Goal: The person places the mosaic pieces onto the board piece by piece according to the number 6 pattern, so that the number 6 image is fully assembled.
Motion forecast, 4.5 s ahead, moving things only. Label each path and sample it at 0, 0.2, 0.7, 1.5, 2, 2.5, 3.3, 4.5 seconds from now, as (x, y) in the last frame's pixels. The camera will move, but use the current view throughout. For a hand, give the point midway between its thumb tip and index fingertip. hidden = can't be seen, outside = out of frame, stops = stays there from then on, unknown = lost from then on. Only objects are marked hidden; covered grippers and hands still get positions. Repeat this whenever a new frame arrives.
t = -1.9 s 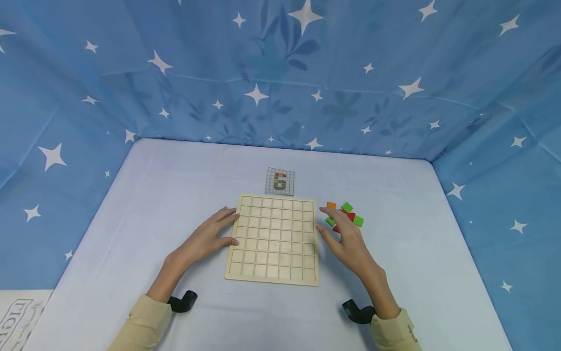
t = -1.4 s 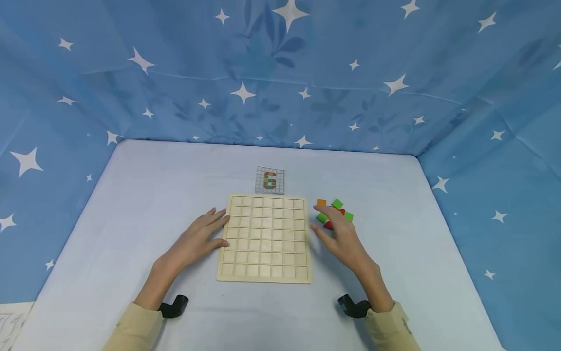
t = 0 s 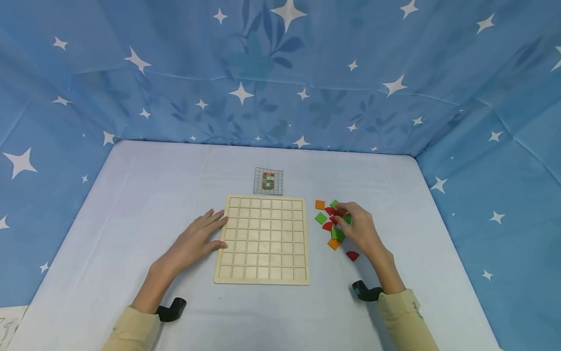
red quarter-circle mosaic piece: (339, 214) (339, 214) (339, 212) (340, 213) (341, 215) (342, 216) (343, 215) (325, 215)
right hand: (339, 213) (340, 213) (342, 214) (343, 214) (345, 218) (345, 219) (347, 213) (327, 213)

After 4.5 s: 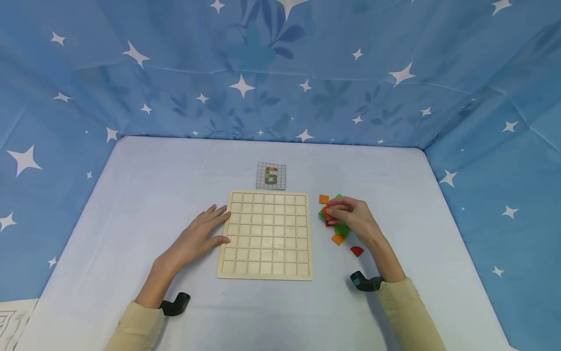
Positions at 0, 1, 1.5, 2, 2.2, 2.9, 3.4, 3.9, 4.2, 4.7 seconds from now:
red quarter-circle mosaic piece: (329, 210) (303, 208) (289, 207) (283, 209) stops
right hand: (331, 208) (308, 204) (293, 204) (286, 205) (283, 205) (281, 206) (280, 209) (281, 210) (283, 211) (299, 210)

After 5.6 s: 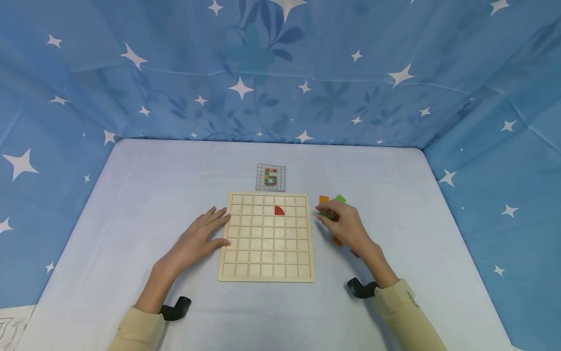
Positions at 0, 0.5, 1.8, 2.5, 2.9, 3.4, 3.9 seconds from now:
orange square mosaic piece: (323, 200) (323, 200) (324, 201) (322, 200) (322, 199) (317, 202) (303, 202)
right hand: (321, 215) (327, 206) (327, 201) (326, 201) (326, 199) (320, 202) (305, 202)

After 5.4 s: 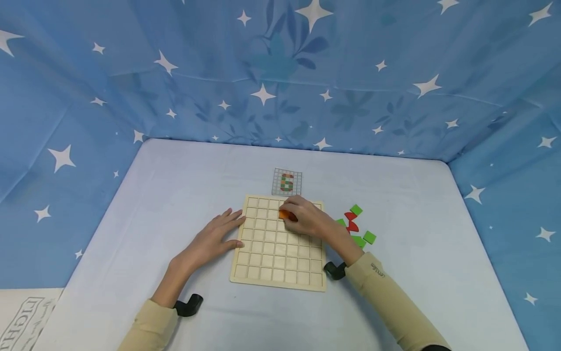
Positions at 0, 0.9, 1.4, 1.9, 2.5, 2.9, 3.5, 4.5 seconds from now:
right hand: (286, 216) (287, 217) (301, 215) (322, 218) (346, 223) (352, 221) stops

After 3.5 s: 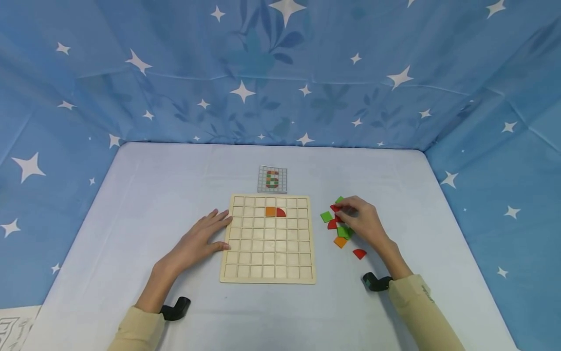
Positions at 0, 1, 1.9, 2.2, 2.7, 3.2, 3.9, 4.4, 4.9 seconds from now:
red quarter-circle mosaic piece: (336, 208) (334, 208) (335, 208) (330, 207) (313, 206) (291, 206) (268, 211) (261, 212) (260, 213)
right hand: (340, 211) (338, 211) (339, 211) (333, 210) (316, 208) (293, 209) (268, 212) (263, 215) (262, 216)

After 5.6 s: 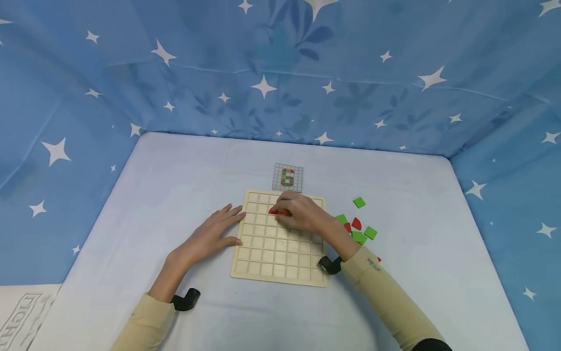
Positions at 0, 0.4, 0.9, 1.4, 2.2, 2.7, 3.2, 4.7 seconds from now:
right hand: (279, 216) (295, 213) (324, 213) (347, 208) (364, 201) stops

